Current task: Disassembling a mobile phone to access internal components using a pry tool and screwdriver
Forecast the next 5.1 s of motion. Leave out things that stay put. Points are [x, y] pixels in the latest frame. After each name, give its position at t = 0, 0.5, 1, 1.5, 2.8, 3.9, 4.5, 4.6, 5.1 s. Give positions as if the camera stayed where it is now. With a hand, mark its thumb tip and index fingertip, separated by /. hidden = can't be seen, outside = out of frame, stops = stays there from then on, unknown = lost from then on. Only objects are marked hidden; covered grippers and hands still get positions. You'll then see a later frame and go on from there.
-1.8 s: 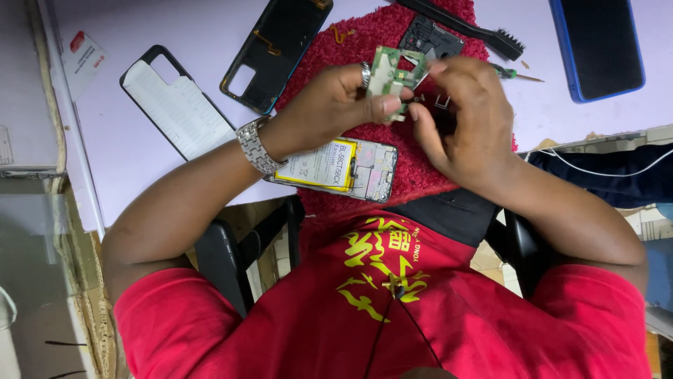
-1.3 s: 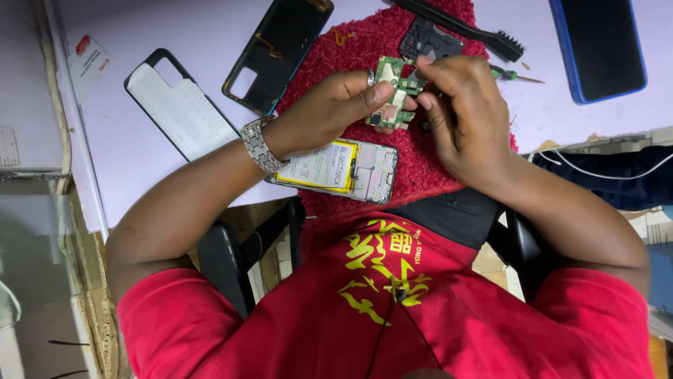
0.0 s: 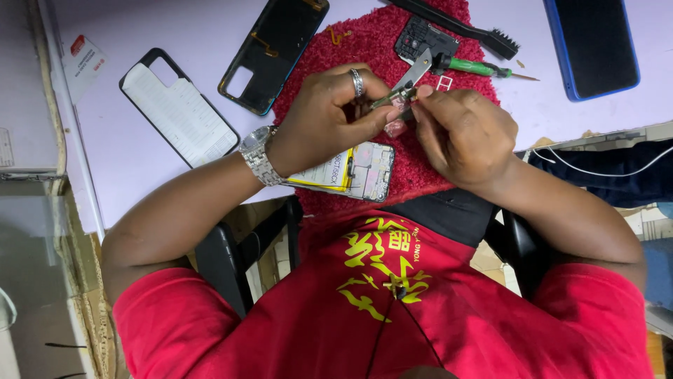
green phone motherboard: [395, 104] [390, 109] [386, 111] [385, 113] [408, 126] [405, 130] [405, 134] [404, 133] [399, 125]
left hand: [397, 113]/[385, 111] [394, 114]/[371, 121] [391, 114]/[369, 119] [392, 119]/[365, 123] [400, 118]/[399, 118] [400, 121]/[393, 125] [399, 120]/[398, 126] [398, 119]/[397, 125] [389, 106]/[391, 112]
right hand: [416, 101]/[425, 97] [407, 98]/[410, 95] [401, 105]/[403, 93] [399, 109]/[402, 93] [418, 98]/[411, 96] [411, 102]/[414, 107] [410, 105]/[416, 106] [410, 103]/[417, 105] [422, 80]/[430, 87]

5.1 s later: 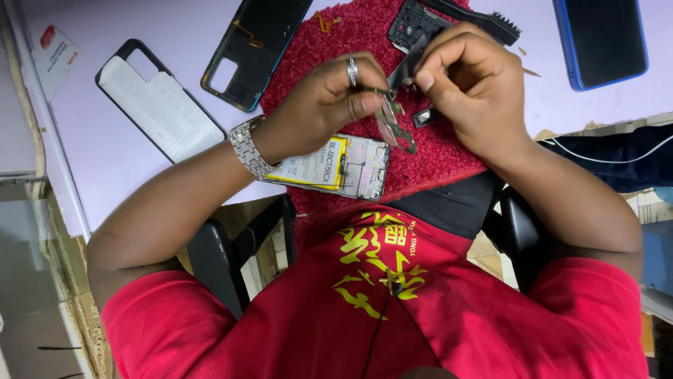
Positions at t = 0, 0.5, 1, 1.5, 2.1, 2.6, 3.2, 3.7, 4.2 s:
green phone motherboard: [392, 120] [378, 114] [361, 123] [380, 74] [387, 71] [388, 77] [426, 66] [397, 72] [336, 187]
left hand: [381, 100]/[383, 105] [375, 94]/[393, 96] [377, 100]/[401, 87] [327, 37]/[389, 44] [360, 67]/[393, 45] [373, 87]/[397, 43] [380, 82]/[412, 65] [387, 120]/[396, 25] [314, 222]/[357, 117]
right hand: [417, 69]/[425, 77] [402, 87]/[410, 82] [390, 114]/[392, 103] [416, 68]/[423, 81] [427, 66]/[432, 79] [427, 68]/[428, 80] [439, 74]/[441, 47] [435, 88]/[425, 47] [438, 134]/[460, 92]

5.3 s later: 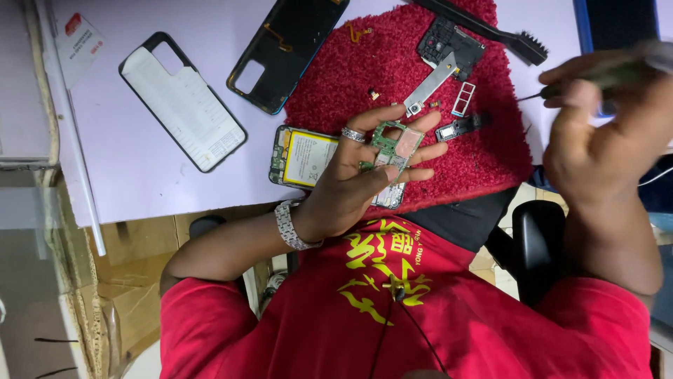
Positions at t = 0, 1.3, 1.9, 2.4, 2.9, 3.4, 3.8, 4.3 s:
green-handled screwdriver: [602, 78] [526, 158] [501, 189] [486, 184] [479, 184] [482, 188] [440, 190] [425, 187]
left hand: [395, 170]/[405, 114] [401, 166]/[405, 108] [400, 169]/[408, 132] [400, 170]/[407, 133] [399, 170]/[405, 136] [399, 171]/[405, 130] [333, 136]/[394, 110] [335, 141]/[398, 103]
right hand: [579, 86]/[602, 67] [476, 159]/[526, 157] [447, 175]/[466, 168] [434, 171]/[452, 164] [431, 170]/[443, 162] [438, 175]/[447, 154] [396, 206]/[407, 175] [392, 183]/[398, 176]

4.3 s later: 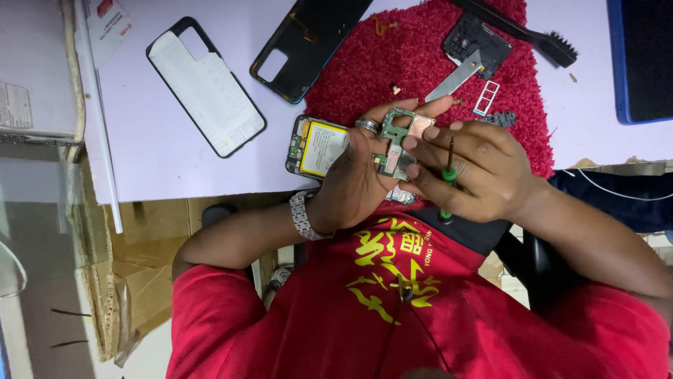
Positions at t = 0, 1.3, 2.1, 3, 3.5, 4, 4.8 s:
green phone motherboard: [402, 142] [399, 139] [416, 140] [417, 148] [417, 147] [424, 149] [421, 152]
green-handled screwdriver: [448, 181] [462, 141] [548, 175] [544, 177] [542, 175] [547, 176] [452, 203]
left hand: [355, 134]/[419, 101] [401, 167]/[400, 109] [389, 158]/[400, 149] [403, 163]/[404, 153] [402, 162]/[403, 152] [411, 178]/[415, 160] [432, 185]/[442, 154]
right hand: [408, 181]/[415, 174] [440, 138]/[434, 127] [462, 164]/[472, 157] [462, 169]/[466, 159] [462, 166]/[464, 156] [493, 163]/[478, 148] [442, 165]/[446, 152]

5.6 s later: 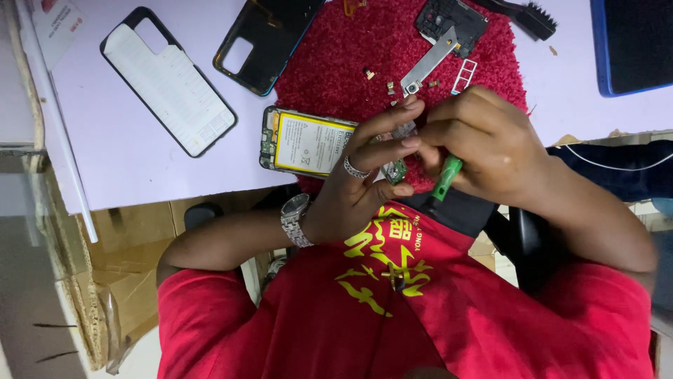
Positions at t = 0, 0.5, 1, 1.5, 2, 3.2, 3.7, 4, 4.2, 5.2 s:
green phone motherboard: [397, 151] [392, 147] [392, 152] [391, 152] [404, 144] [340, 72] [325, 76] hidden hidden hidden
green-handled screwdriver: [449, 174] [448, 168] [449, 166] [450, 164] [491, 159] [399, 200] [420, 213] [479, 181] [508, 196] [454, 177]
opened phone with yellow-edged battery: [323, 146] [323, 146] [323, 146] [323, 146] [323, 146] [323, 146] [348, 161] [353, 96] stops
left hand: [411, 182]/[415, 145] [397, 175]/[401, 123] [400, 180]/[406, 136] [396, 179]/[401, 134] [379, 150]/[399, 141] [328, 112]/[339, 65] [342, 175]/[347, 120] [361, 124]/[337, 91] [368, 123]/[340, 96] [369, 119]/[341, 92]
right hand: [421, 151]/[416, 136] [414, 150]/[410, 137] [416, 148]/[411, 141] [413, 146]/[412, 134] [438, 130]/[447, 130] [368, 203]/[374, 121] [392, 177]/[416, 156] [446, 159]/[505, 104] [489, 196]/[470, 127] [428, 178]/[466, 172]

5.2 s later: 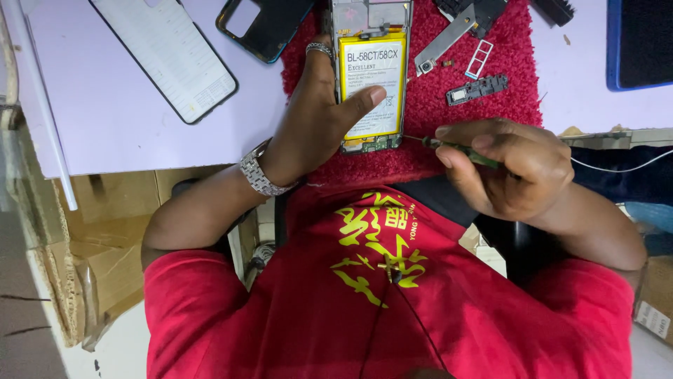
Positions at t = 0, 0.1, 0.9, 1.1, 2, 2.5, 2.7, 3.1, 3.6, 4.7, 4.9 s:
green-handled screwdriver: [470, 154] [472, 155] [428, 167] [459, 170] [449, 95] [493, 98] [512, 114] stops
opened phone with yellow-edged battery: [372, 65] [372, 63] [365, 72] [367, 70] [365, 69] [371, 66] [373, 64] [366, 61] [350, 46] [323, 46] [328, 50]
flat metal pry tool: [445, 39] [445, 39] [445, 39] [445, 39] [445, 39] [445, 39] [445, 39] [433, 50] [465, 46] [430, 143] [417, 131]
left hand: [382, 92]/[352, 63] [382, 93]/[353, 63] [380, 94]/[360, 48] [381, 95]/[358, 49] [374, 86]/[354, 44] [376, 86]/[352, 42] [375, 84]/[354, 45] [371, 74]/[359, 41] [367, 72]/[341, 40] [364, 97]/[330, 35] [367, 100]/[359, 39]
right hand: [441, 155]/[482, 150] [442, 157]/[483, 151] [431, 175]/[480, 171] [464, 160]/[511, 167] [431, 112]/[464, 69] [467, 109]/[511, 65] [471, 95]/[515, 48] [446, 46]/[449, 26] [461, 48]/[432, 28] [435, 140]/[445, 130] [423, 122]/[434, 112]

